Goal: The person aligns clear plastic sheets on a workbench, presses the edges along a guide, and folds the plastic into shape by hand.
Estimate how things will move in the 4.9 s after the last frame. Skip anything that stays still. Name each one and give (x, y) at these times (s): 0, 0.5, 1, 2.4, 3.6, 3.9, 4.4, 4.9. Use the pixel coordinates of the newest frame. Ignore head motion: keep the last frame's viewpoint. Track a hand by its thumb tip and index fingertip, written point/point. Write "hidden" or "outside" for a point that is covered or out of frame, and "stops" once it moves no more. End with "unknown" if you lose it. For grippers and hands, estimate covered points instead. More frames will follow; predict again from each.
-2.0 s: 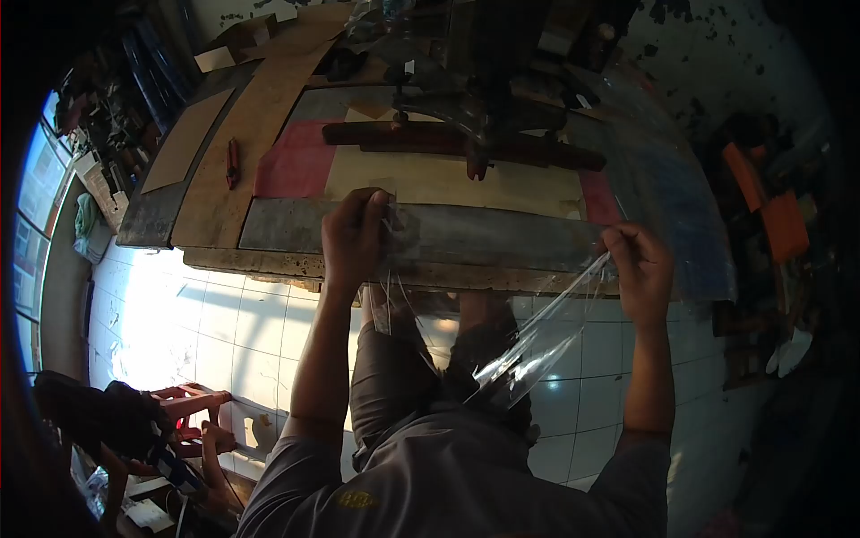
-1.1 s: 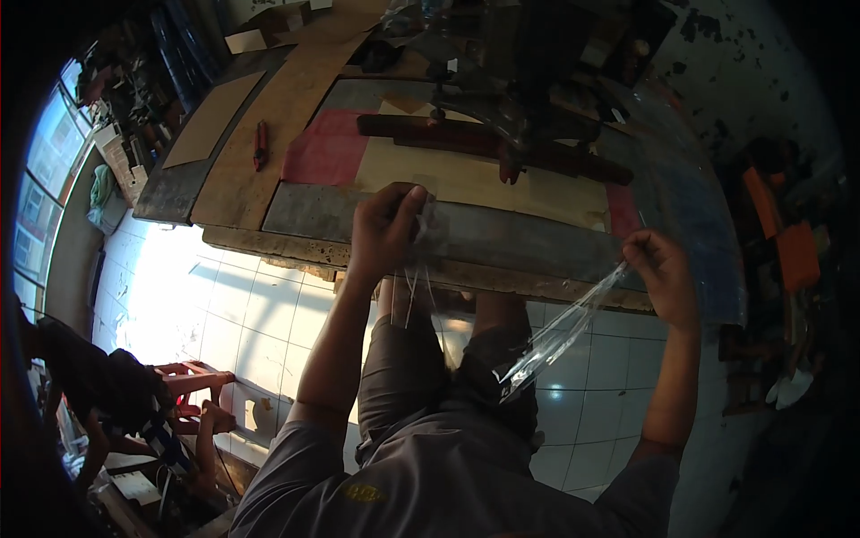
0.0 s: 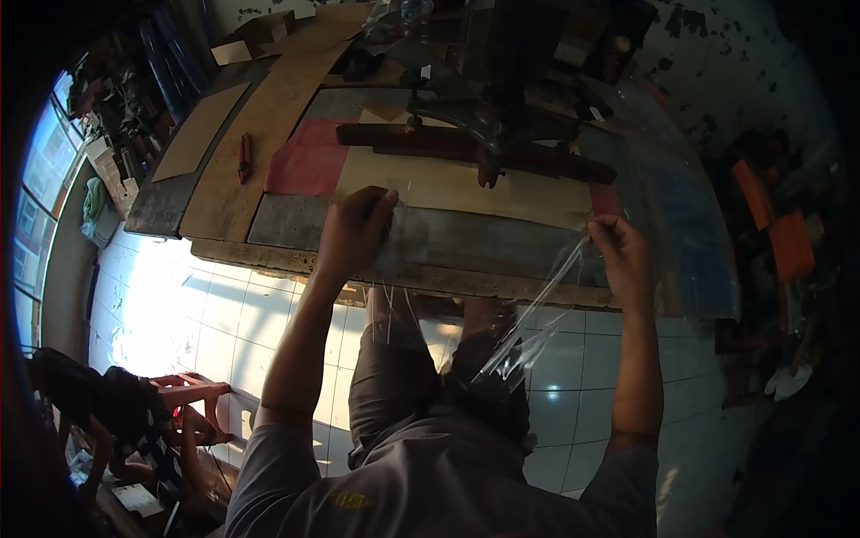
clear plastic sheet: (477, 280) (476, 270) (476, 269) (481, 258) stops
left hand: (393, 195)/(388, 211) (398, 178)/(390, 179) (402, 178)/(399, 173) (405, 163)/(405, 157) (403, 169)/(408, 160) stops
right hand: (592, 223)/(590, 226) (556, 197)/(562, 195) (554, 196)/(560, 194) (565, 190)/(559, 182) stops

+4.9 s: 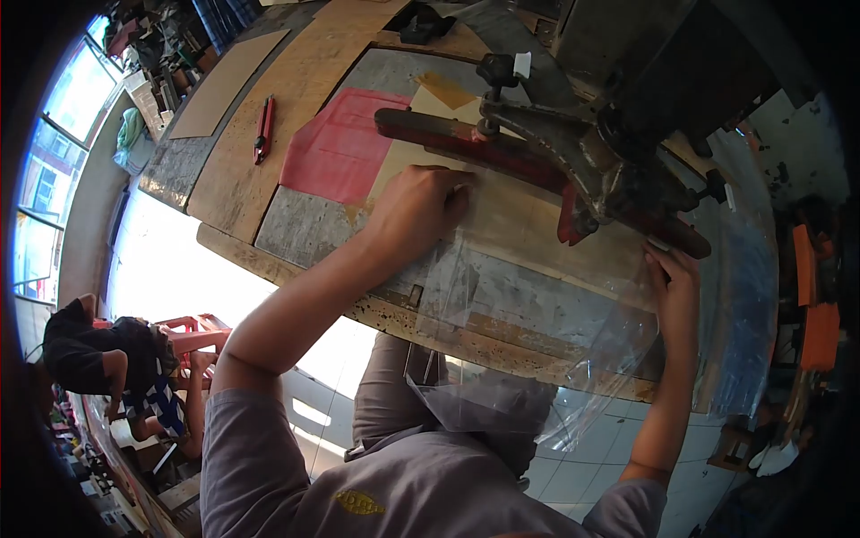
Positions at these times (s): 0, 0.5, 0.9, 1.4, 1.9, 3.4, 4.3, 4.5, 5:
left hand: (464, 193)/(470, 183) (462, 194)/(469, 183) (443, 255)/(453, 229) unknown
right hand: (654, 256)/(651, 240) (653, 257)/(652, 240) (661, 275)/(660, 255) (674, 335)/(685, 316) (678, 336)/(687, 318) (684, 343)/(684, 340) (683, 344)/(683, 344) (683, 343)/(682, 344) (678, 316)/(680, 296)

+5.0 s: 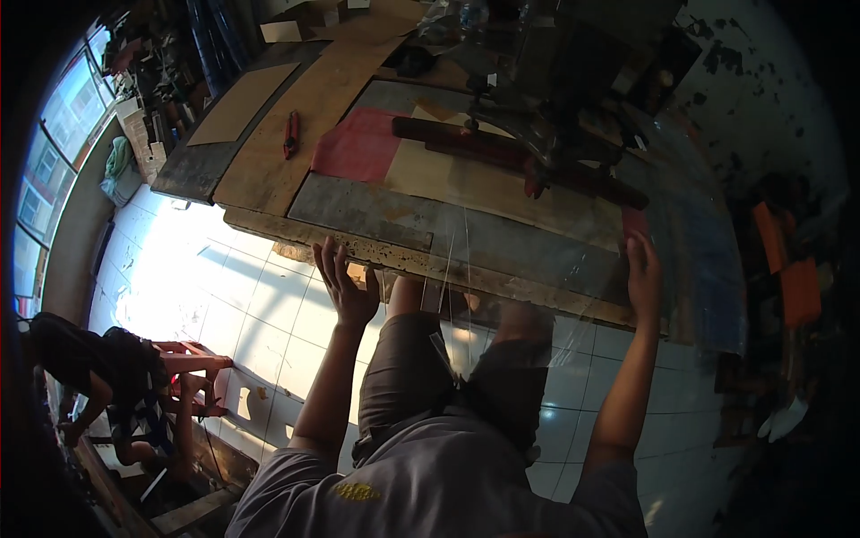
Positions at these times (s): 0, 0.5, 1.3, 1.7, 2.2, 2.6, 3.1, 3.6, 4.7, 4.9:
clear plastic sheet: (524, 269) (512, 265) (552, 289) (531, 284) (534, 295) (564, 292) (569, 346) (559, 360) (484, 427) (468, 449)
left hand: (367, 266)/(341, 244) (360, 269)/(342, 242) (467, 219)/(458, 185) (429, 193)/(418, 164) (441, 221)/(419, 186) (503, 409)/(501, 385) (495, 419)/(507, 381) (424, 465)/(465, 435) (362, 439)/(367, 485) (373, 392)/(392, 440)
right hand: (631, 241)/(631, 233) (616, 225)/(615, 215) (702, 285)/(701, 261) (681, 285)/(684, 259) (678, 296)/(685, 276) (693, 364)/(699, 345) (669, 396)/(675, 382) (631, 427)/(655, 412) (567, 479)/(587, 491) (578, 506)/(594, 504)

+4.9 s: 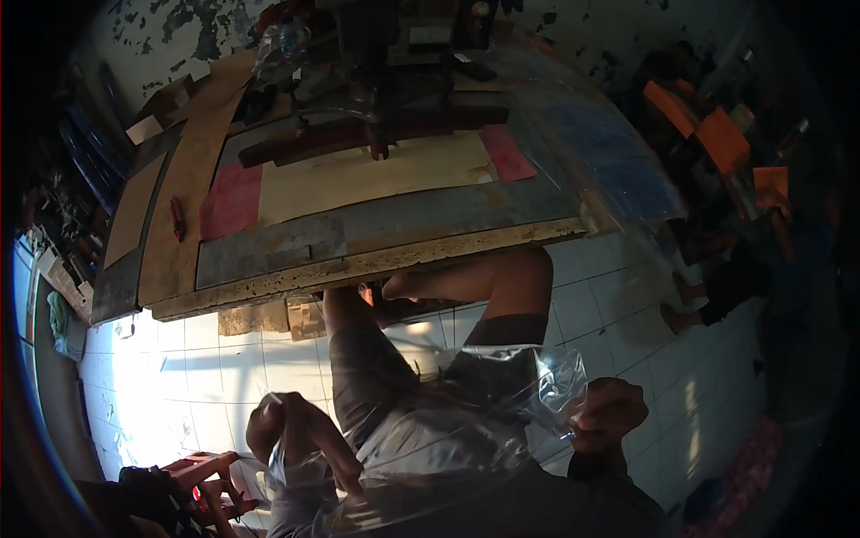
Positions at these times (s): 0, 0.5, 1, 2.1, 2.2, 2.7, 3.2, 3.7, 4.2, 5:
clear plastic sheet: (437, 424) (432, 297) (421, 300) (416, 313) (419, 315) (431, 309) (432, 311) (432, 312) (435, 313) (445, 308)
left hand: (296, 398)/(332, 436) (315, 274)/(373, 269) (342, 264)/(361, 282) (400, 297)/(414, 300) (408, 299)/(418, 298) (437, 311)/(444, 303) (433, 311)/(444, 301) (430, 316)/(441, 301) (436, 315)/(433, 300) (354, 301)/(344, 287)
right hand: (560, 431)/(573, 423) (553, 264)/(550, 252) (547, 291)/(542, 282) (459, 325)/(462, 316) (460, 338)/(463, 317) (439, 315)/(436, 279) (444, 308)/(440, 284) (443, 306)/(442, 286) (451, 297)/(450, 287) (542, 267)/(540, 260)

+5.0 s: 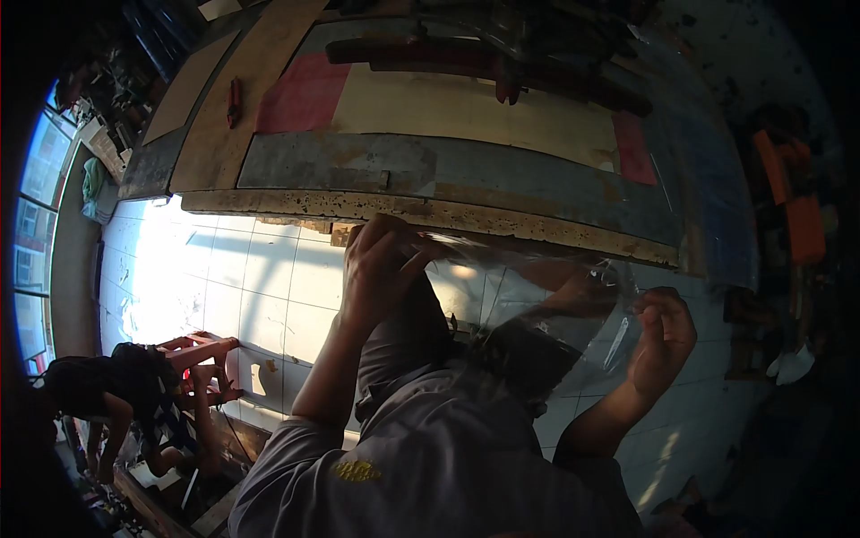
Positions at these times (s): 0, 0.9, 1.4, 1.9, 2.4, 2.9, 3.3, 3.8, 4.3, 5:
clear plastic sheet: (531, 309) (544, 309) (535, 299) (537, 294) (513, 293) (532, 293) (500, 307) (479, 280) (493, 251) (499, 228)
left hand: (425, 255)/(419, 237) (470, 251)/(451, 220) (464, 235)/(457, 202) (531, 251)/(545, 233) (541, 307)/(556, 295) (554, 340)/(560, 302) (430, 302)/(436, 284) (502, 315)/(486, 242) (502, 177)/(493, 148) (487, 180)/(467, 144)
right hand: (646, 310)/(644, 299) (683, 303)/(675, 293) (653, 288)/(647, 277) (590, 310)/(617, 268) (572, 301)/(574, 299) (633, 317)/(635, 313) (587, 307)/(585, 304) (540, 241)/(542, 237) (545, 221)/(554, 188) (552, 202)/(565, 172)

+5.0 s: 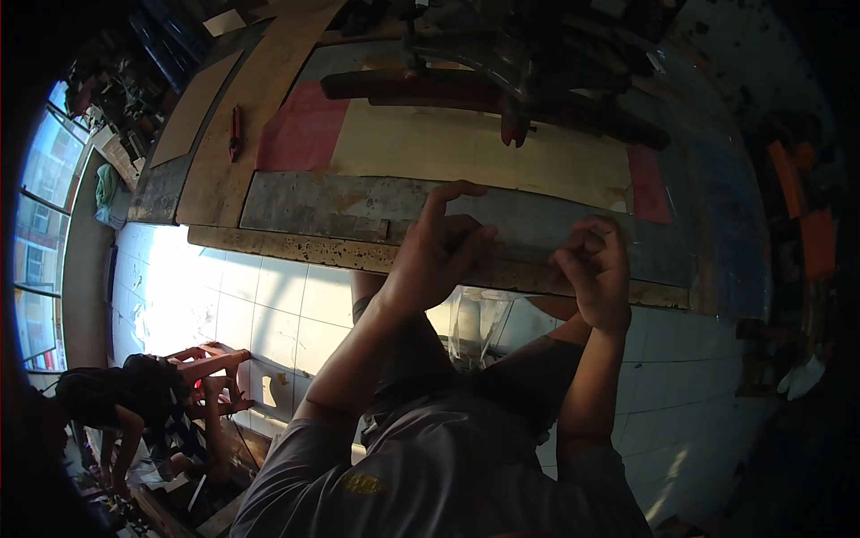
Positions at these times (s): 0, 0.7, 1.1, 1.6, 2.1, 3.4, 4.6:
clear plastic sheet: (500, 285) (505, 279) (501, 282) (504, 293) (503, 297) (500, 304) (490, 310)
left hand: (488, 236)/(469, 195) (495, 251)/(497, 218) (497, 240)/(492, 229) (493, 238)/(495, 220) (487, 234)/(495, 224) (498, 254)/(499, 233) (512, 266)/(504, 252)
right hand: (558, 256)/(572, 223) (550, 258)/(553, 236) (552, 250)/(555, 241) (554, 248)/(561, 224) (554, 247)/(558, 229) (547, 247)/(551, 228) (529, 265)/(533, 241)

